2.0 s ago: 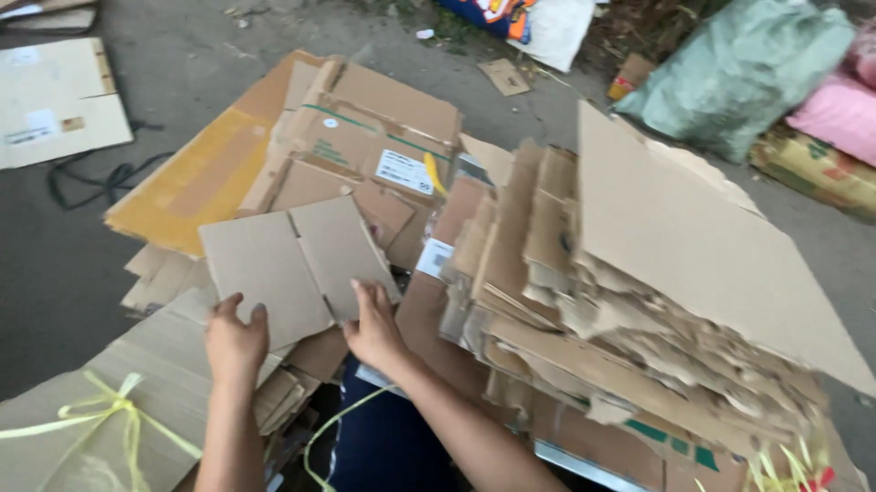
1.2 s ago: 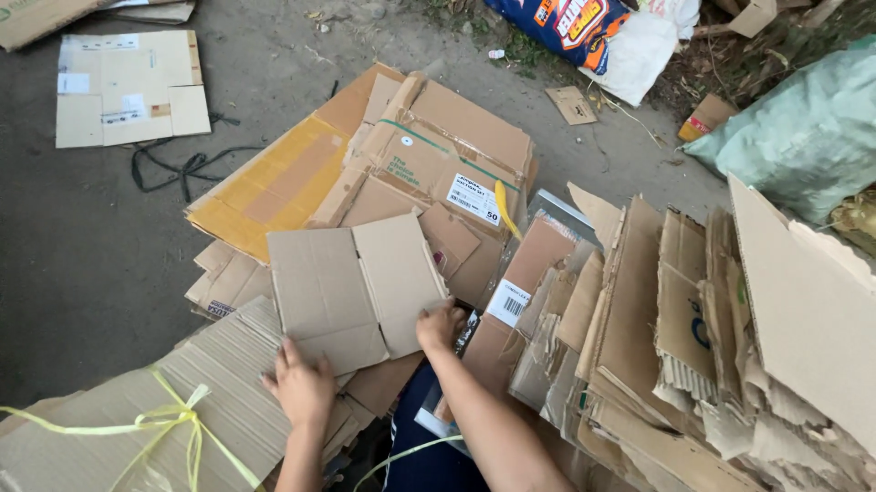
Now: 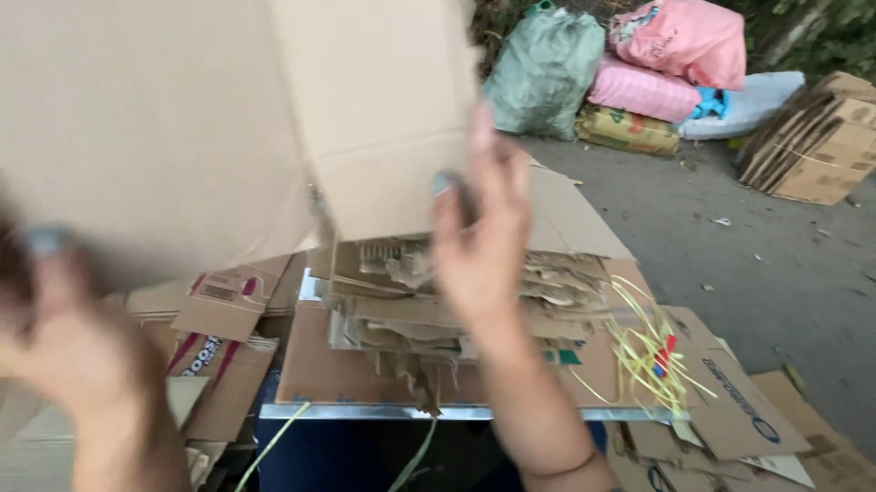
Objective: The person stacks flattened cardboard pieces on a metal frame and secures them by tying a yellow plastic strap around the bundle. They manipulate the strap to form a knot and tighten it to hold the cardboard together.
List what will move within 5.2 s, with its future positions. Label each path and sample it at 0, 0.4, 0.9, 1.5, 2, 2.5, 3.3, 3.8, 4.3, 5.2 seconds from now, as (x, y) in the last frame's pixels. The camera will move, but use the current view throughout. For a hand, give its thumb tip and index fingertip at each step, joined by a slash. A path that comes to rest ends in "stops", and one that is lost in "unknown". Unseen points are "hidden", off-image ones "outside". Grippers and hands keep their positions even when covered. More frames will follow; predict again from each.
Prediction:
flattened plain cardboard piece: (246, 116) (509, 121) (486, 184) (487, 189) (483, 204) (465, 202) (467, 191) (471, 192) (488, 205) (488, 205)
yellow plastic strap: (415, 458) (415, 458) (415, 458) (415, 458) (415, 458) (423, 328) (429, 232) (416, 166) (484, 193) (440, 402)
left hand: (43, 238)/(23, 204) (392, 135)/(401, 82) (454, 178)/(448, 166) (494, 183)/(488, 163) (499, 200)/(493, 185) (479, 212)/(477, 205) (490, 224)/(478, 211) (490, 230)/(481, 213) (480, 211)/(478, 202) (451, 415)/(450, 423)
right hand: (453, 192)/(482, 105) (614, 167)/(635, 142) (567, 232)/(565, 220) (568, 238)/(575, 238) (558, 215)/(572, 222) (460, 157)/(463, 151) (428, 223)/(427, 228) (433, 151)/(425, 158) (481, 190)/(471, 163) (489, 204)/(468, 185)

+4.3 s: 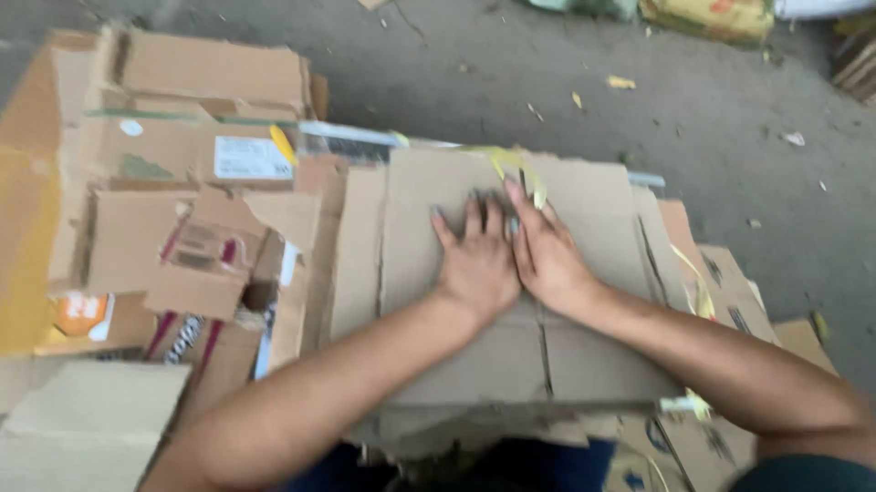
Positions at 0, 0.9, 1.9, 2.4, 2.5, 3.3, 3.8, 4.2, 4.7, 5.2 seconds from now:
yellow plastic strap: (517, 171) (445, 426) (471, 450) (599, 207) (578, 290) (492, 212) (512, 193) (511, 218) (516, 193) (523, 238)
left hand: (510, 248)/(508, 220) outside (619, 423)/(609, 418) (662, 336)/(642, 320) (646, 265)/(632, 255) (489, 211)/(485, 204) (505, 223)/(504, 218) (523, 259)/(538, 241) (523, 302)/(521, 297) (526, 265)/(532, 251)
right hand: (515, 230)/(503, 180) (526, 247)/(495, 215) (516, 225)/(510, 213) (574, 157)/(565, 134) (583, 158)/(573, 138) (550, 227)/(535, 222) (512, 258)/(522, 235) (532, 256)/(523, 256) (532, 239)/(527, 229) (596, 258)/(594, 226)

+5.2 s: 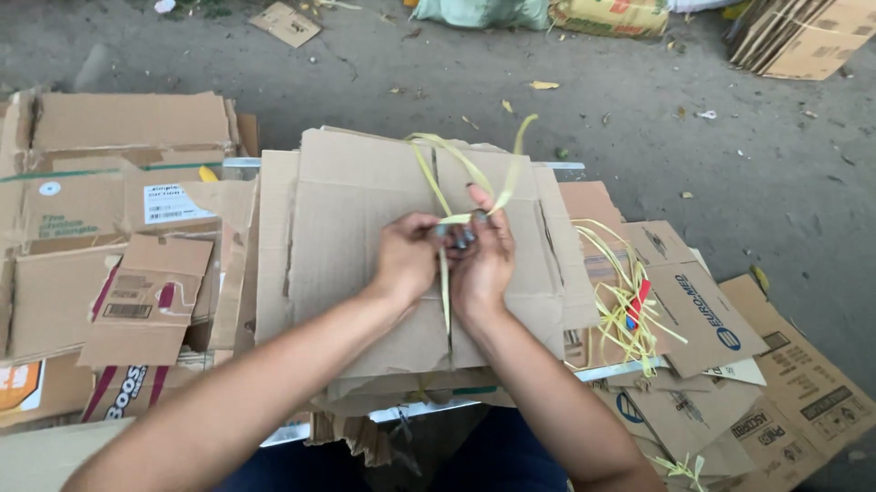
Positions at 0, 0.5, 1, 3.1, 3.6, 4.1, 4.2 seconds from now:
yellow plastic strap: (449, 219) (432, 191) (436, 205) (469, 230) (441, 226) stops
left hand: (435, 234)/(440, 222) (415, 203)/(423, 199) (427, 219)/(432, 213) (424, 230)/(435, 230) (424, 228)/(432, 231) (422, 223)/(429, 227) (421, 221)/(428, 223)
right hand: (475, 213)/(473, 188) (456, 229)/(446, 223) (464, 236)/(444, 231) unknown

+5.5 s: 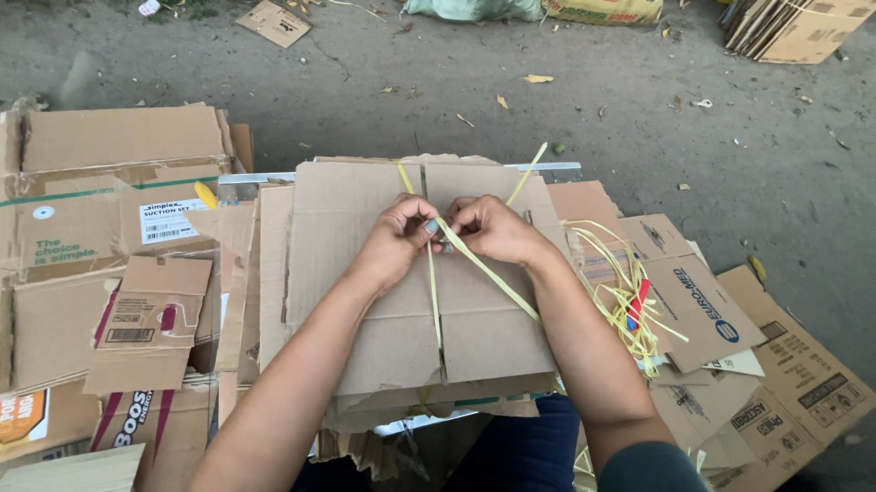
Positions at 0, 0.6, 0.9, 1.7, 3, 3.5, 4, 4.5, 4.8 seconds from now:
yellow plastic strap: (445, 232) (441, 233) (426, 237) (429, 248) (423, 247) (420, 247) (417, 236) (414, 224) (412, 219)
left hand: (436, 221)/(437, 224) (435, 232)/(435, 232) (405, 246)/(412, 213) (429, 283)/(417, 299) (398, 152)/(402, 172) stops
right hand: (446, 255)/(448, 249) (444, 220)/(454, 236) (439, 220)/(446, 231) (435, 218)/(449, 227) (432, 237)/(453, 242) (428, 261)/(445, 286) (435, 252)/(445, 279) (424, 248)/(435, 247) (437, 262)/(418, 230)

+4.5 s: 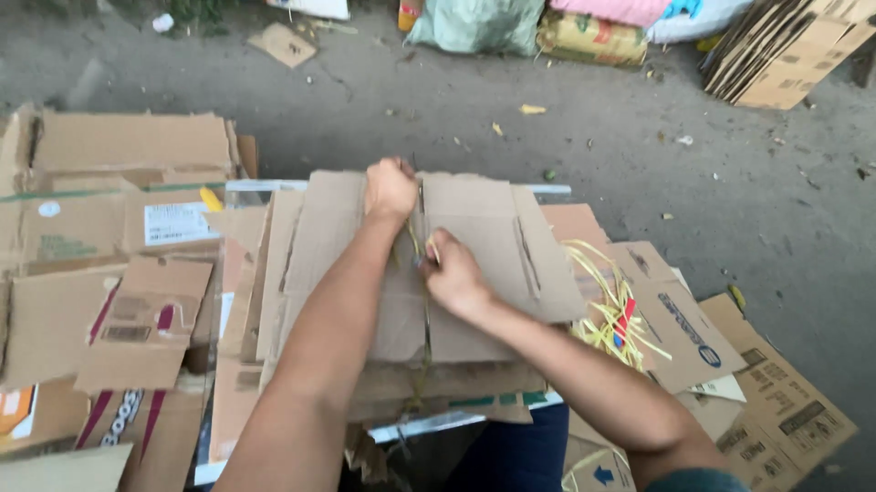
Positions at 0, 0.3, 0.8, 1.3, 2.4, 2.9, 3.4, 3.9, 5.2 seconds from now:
yellow plastic strap: (413, 239) (412, 235) (411, 226) (413, 232) (421, 234) (423, 252) (419, 251) (421, 258) (426, 251)
left hand: (403, 171)/(410, 181) (403, 174)/(406, 186) (388, 171)/(380, 174) (398, 221)/(406, 227) (432, 215)/(434, 209) (435, 220)/(437, 226) (430, 210)/(435, 217) (431, 225)/(434, 233) (429, 235)/(421, 209)
right hand: (423, 262)/(434, 262) (436, 275)/(418, 244) (436, 282)/(420, 271) (438, 280)/(425, 272) (436, 280)/(428, 276) (439, 289)/(427, 280) (442, 281)/(435, 275) (449, 275)/(449, 281) (462, 252)/(460, 255)

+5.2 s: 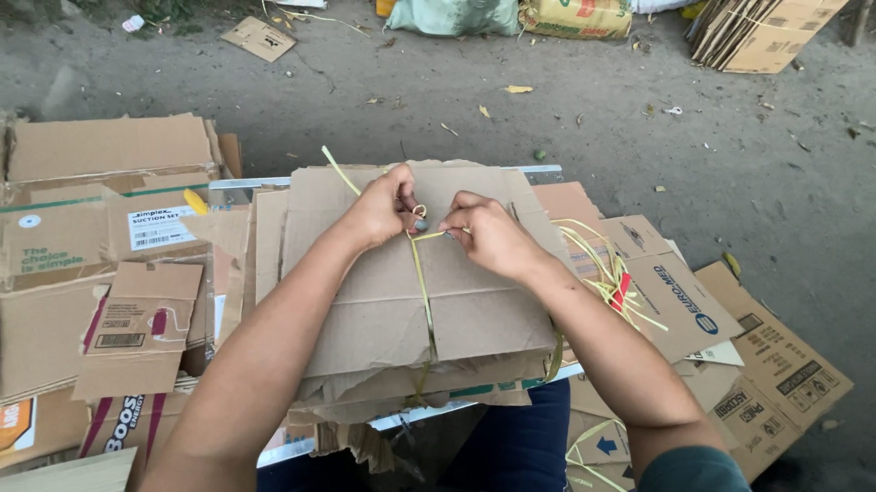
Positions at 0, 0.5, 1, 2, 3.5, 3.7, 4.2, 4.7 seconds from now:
yellow plastic strap: (415, 238) (414, 232) (412, 229) (413, 227) (422, 225) stops
left hand: (417, 221)/(407, 196) (415, 223)/(423, 218) (421, 227)/(421, 214) stops
right hand: (451, 237)/(449, 240) (446, 209)/(445, 213) (446, 183)/(435, 173) (425, 217)/(426, 206) (421, 231)/(434, 222) stops

